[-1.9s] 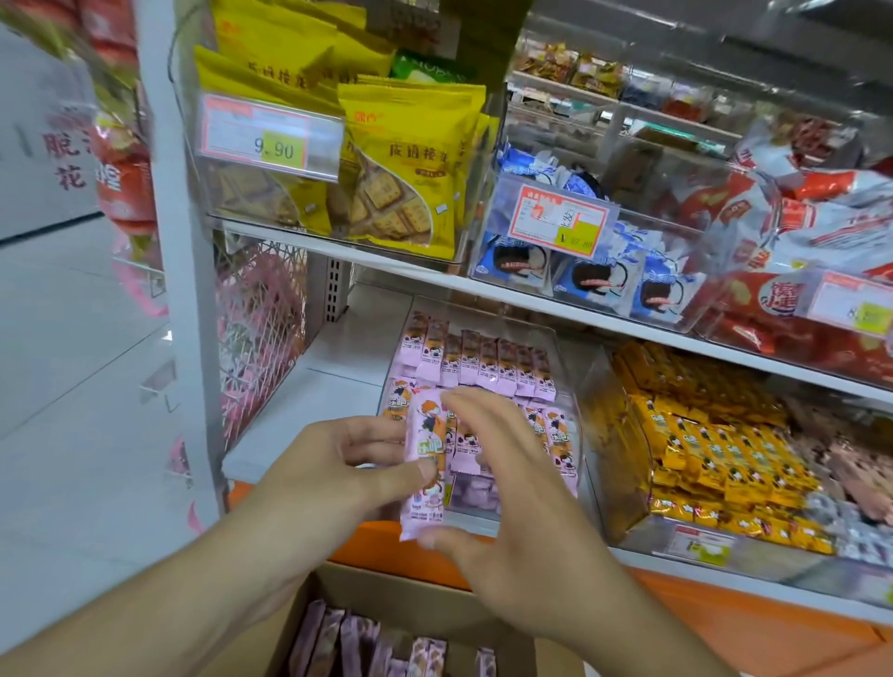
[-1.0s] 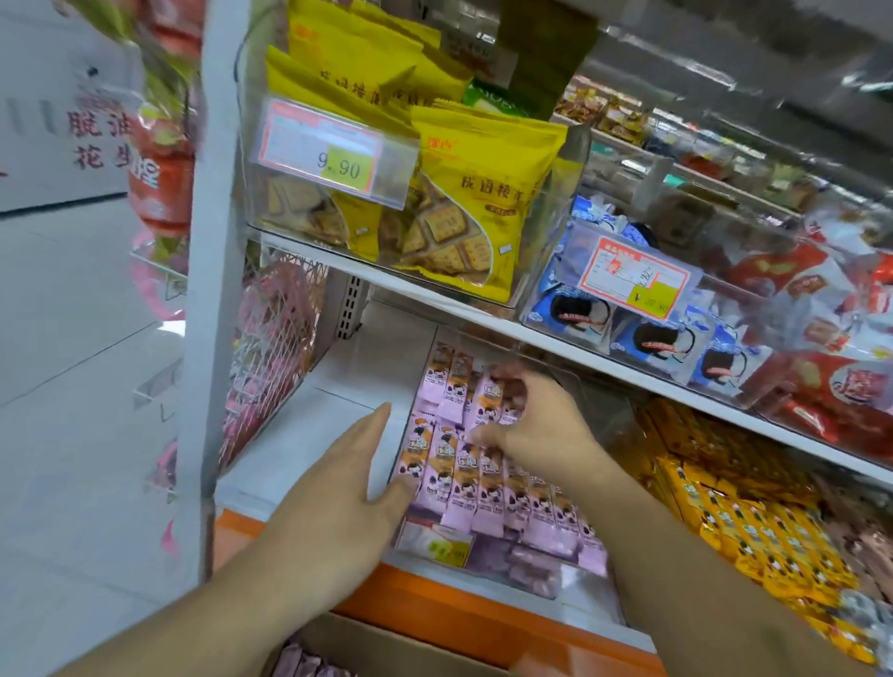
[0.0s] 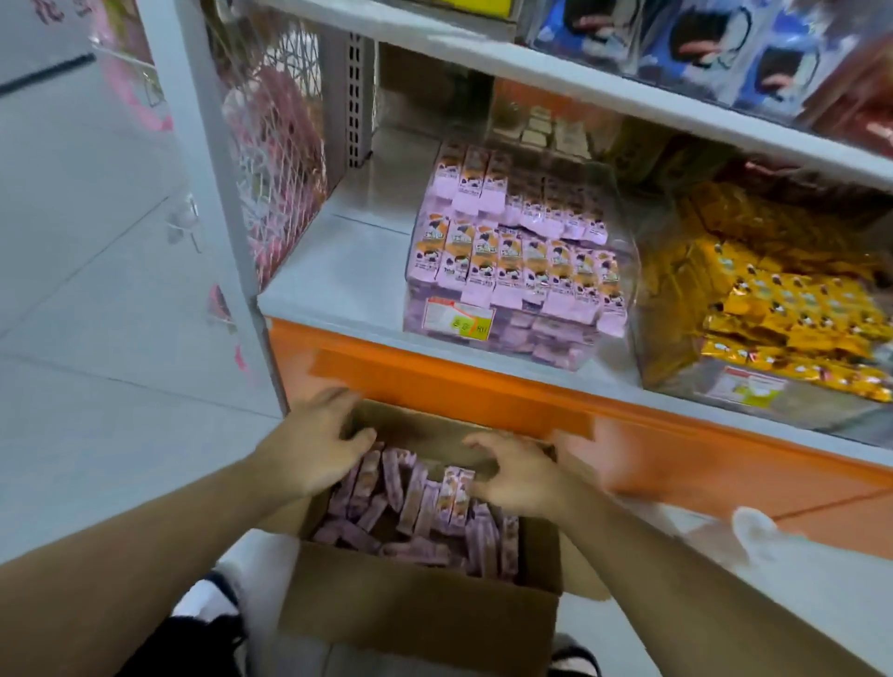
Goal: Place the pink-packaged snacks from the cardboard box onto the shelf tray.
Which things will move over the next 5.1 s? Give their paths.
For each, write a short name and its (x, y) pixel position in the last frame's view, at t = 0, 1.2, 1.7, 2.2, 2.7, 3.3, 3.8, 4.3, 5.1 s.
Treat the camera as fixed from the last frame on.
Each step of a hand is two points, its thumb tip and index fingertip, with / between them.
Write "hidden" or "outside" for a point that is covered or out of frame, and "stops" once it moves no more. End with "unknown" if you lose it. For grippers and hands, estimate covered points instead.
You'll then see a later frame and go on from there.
pink snack bar: hidden hidden (462, 493) (505, 368) (533, 297) (521, 181) stops
pink snack bar: hidden hidden (443, 478) (471, 331) (468, 283) (457, 260) (465, 257) (529, 313) (588, 229)
pink snack bar: hidden hidden (428, 455) (428, 303) (431, 264) (425, 247) (428, 242) (466, 303) (460, 266)
left hand: (374, 428)/(371, 390) (360, 452)/(342, 406) (434, 478)/(402, 423) (514, 370)/(511, 345) (506, 295)/(506, 282) (491, 269)/(492, 241) (504, 260)/(499, 239) (538, 305)/(546, 303) (518, 249)/(508, 269)
right hand: (464, 480)/(459, 437) (426, 517)/(425, 490) (437, 470)/(436, 438) (544, 281)/(563, 220) (504, 363)/(553, 217) (510, 209)/(535, 156) (537, 192)/(538, 160) (551, 248)/(566, 269) (560, 262)/(602, 194)

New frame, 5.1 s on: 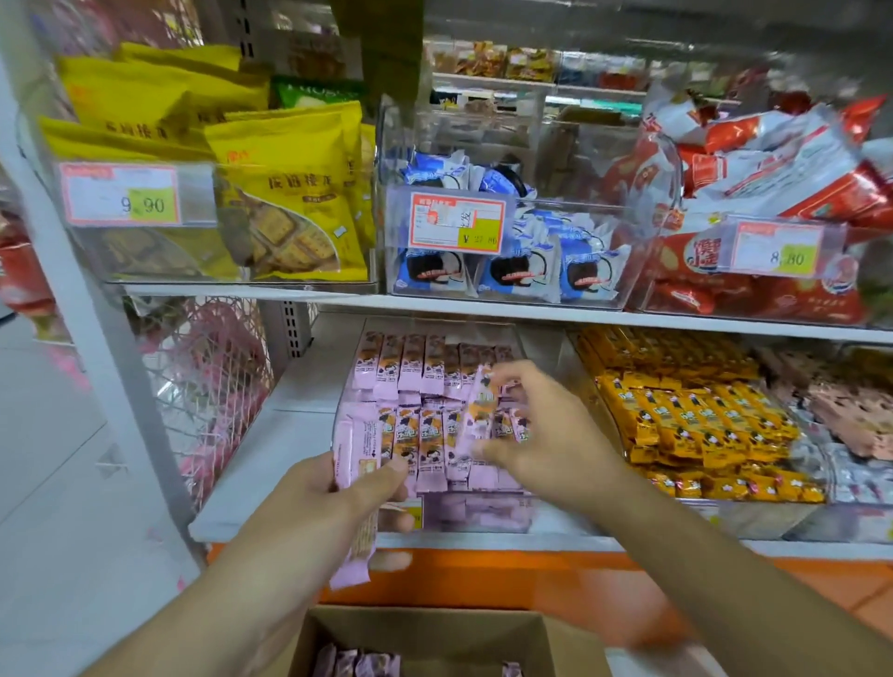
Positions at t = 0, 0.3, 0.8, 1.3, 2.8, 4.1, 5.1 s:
pink snack bar: (479, 415) (457, 365) stops
pink snack bar: (357, 489) (362, 482) (377, 474) (445, 523) (490, 380) (476, 364) (476, 364)
left hand: (407, 462)/(408, 475) (410, 451)/(404, 468) (423, 450)/(402, 489) (475, 549)/(457, 491) (410, 508)/(407, 434) outside/(474, 668) outside
right hand: (460, 451)/(484, 380) (452, 382)/(463, 346) (452, 419)/(440, 395) (472, 471)/(472, 451) (469, 402)/(488, 365) outside/(537, 654) outside/(544, 660)

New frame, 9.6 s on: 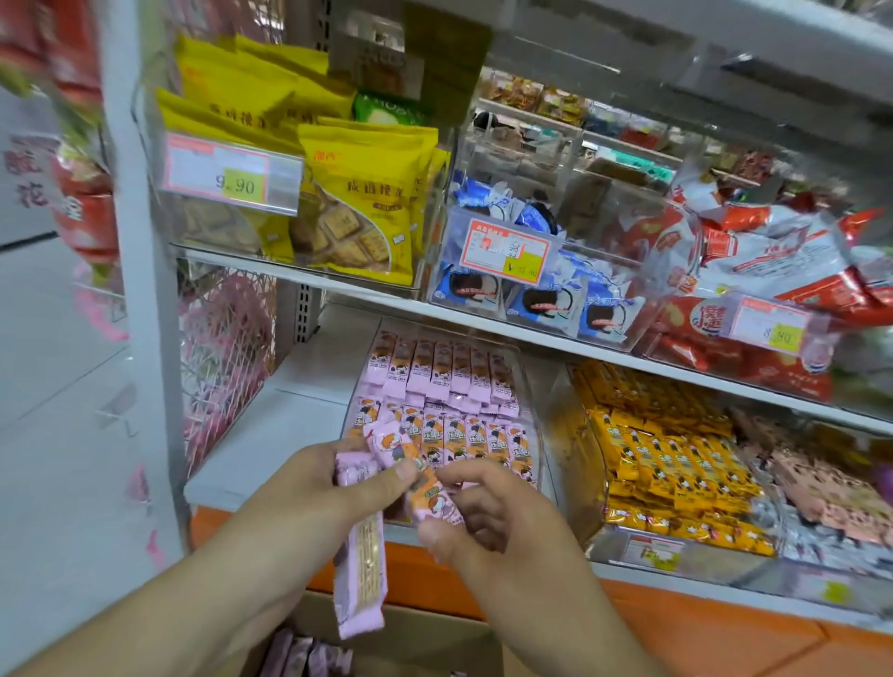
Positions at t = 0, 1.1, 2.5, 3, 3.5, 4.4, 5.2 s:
pink snack bar: (416, 477) (520, 401) (515, 382) stops
pink snack bar: (360, 547) (378, 539) (381, 546) (379, 481) (376, 480) (365, 519) (361, 408)
left hand: (431, 459)/(418, 470) (454, 484)/(439, 481) (442, 492)/(440, 496) (384, 467)/(388, 422) (366, 468)/(366, 429) (392, 520)/(369, 503) (338, 428)/(348, 402)
right hand: (413, 526)/(432, 476) (506, 421)/(523, 397) (505, 392)/(508, 352) (370, 556)/(415, 493) (363, 548)/(405, 480) (340, 586)/(372, 461) (348, 453)/(353, 396)

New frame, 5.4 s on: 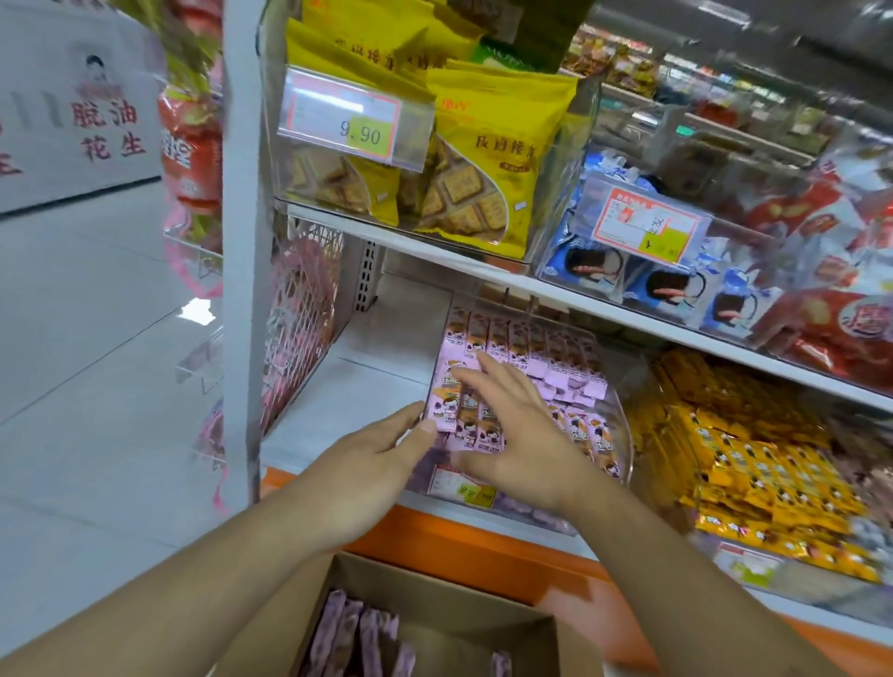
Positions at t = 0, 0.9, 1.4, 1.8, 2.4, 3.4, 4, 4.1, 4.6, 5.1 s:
pink snack bar: hidden hidden hidden (353, 666) (395, 671) (546, 539) (501, 536) (500, 547) (503, 502) (475, 392)
pink snack bar: hidden hidden hidden (333, 659) (362, 654) (482, 542) (409, 484) (406, 482) (408, 480) (440, 480)
left hand: (435, 412)/(448, 389) (313, 625)/(326, 582) (312, 626)/(325, 580) (312, 627)/(325, 581) (332, 640)/(333, 583) (531, 560)/(515, 515) (491, 498)/(472, 497) (493, 504)/(471, 498) (462, 467)/(457, 474) (450, 493)/(457, 480)
right hand: (450, 455)/(452, 365) (322, 674)/(351, 594) (301, 665)/(330, 622) (322, 668)/(325, 634) (351, 641)/(359, 621) (553, 515)/(546, 467) (505, 557)/(542, 556) (480, 621)/(506, 523) (476, 576)/(508, 446) (459, 422)/(472, 383)

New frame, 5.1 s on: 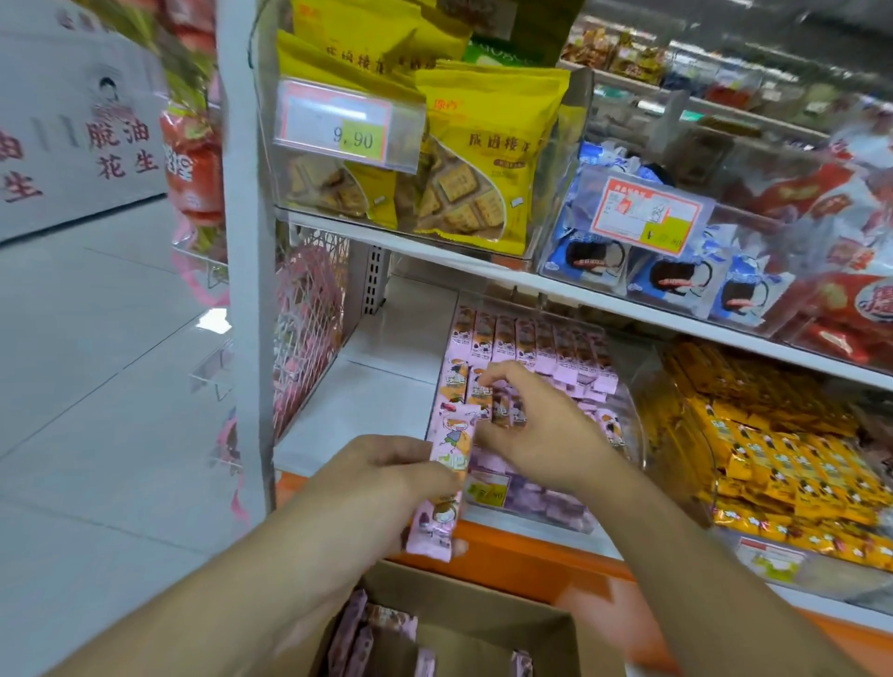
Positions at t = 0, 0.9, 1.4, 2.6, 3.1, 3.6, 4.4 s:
pink snack bar: (445, 479) (509, 431) (494, 419) hidden hidden hidden (517, 392)
bunch of pink snack bars: hidden hidden (353, 646) (353, 646) (352, 646) (344, 655) (381, 660)
left hand: (455, 492)/(462, 479) (472, 444)/(458, 416) (438, 489)/(457, 404) (338, 614)/(353, 574) (333, 617)/(345, 576) (334, 617)/(343, 576) (335, 625)/(315, 580)
right hand: (465, 421)/(477, 382) (504, 474)/(531, 402) (496, 437)/(505, 390) outside/(372, 608) outside/(344, 615) outside/(337, 621) outside/(370, 622)

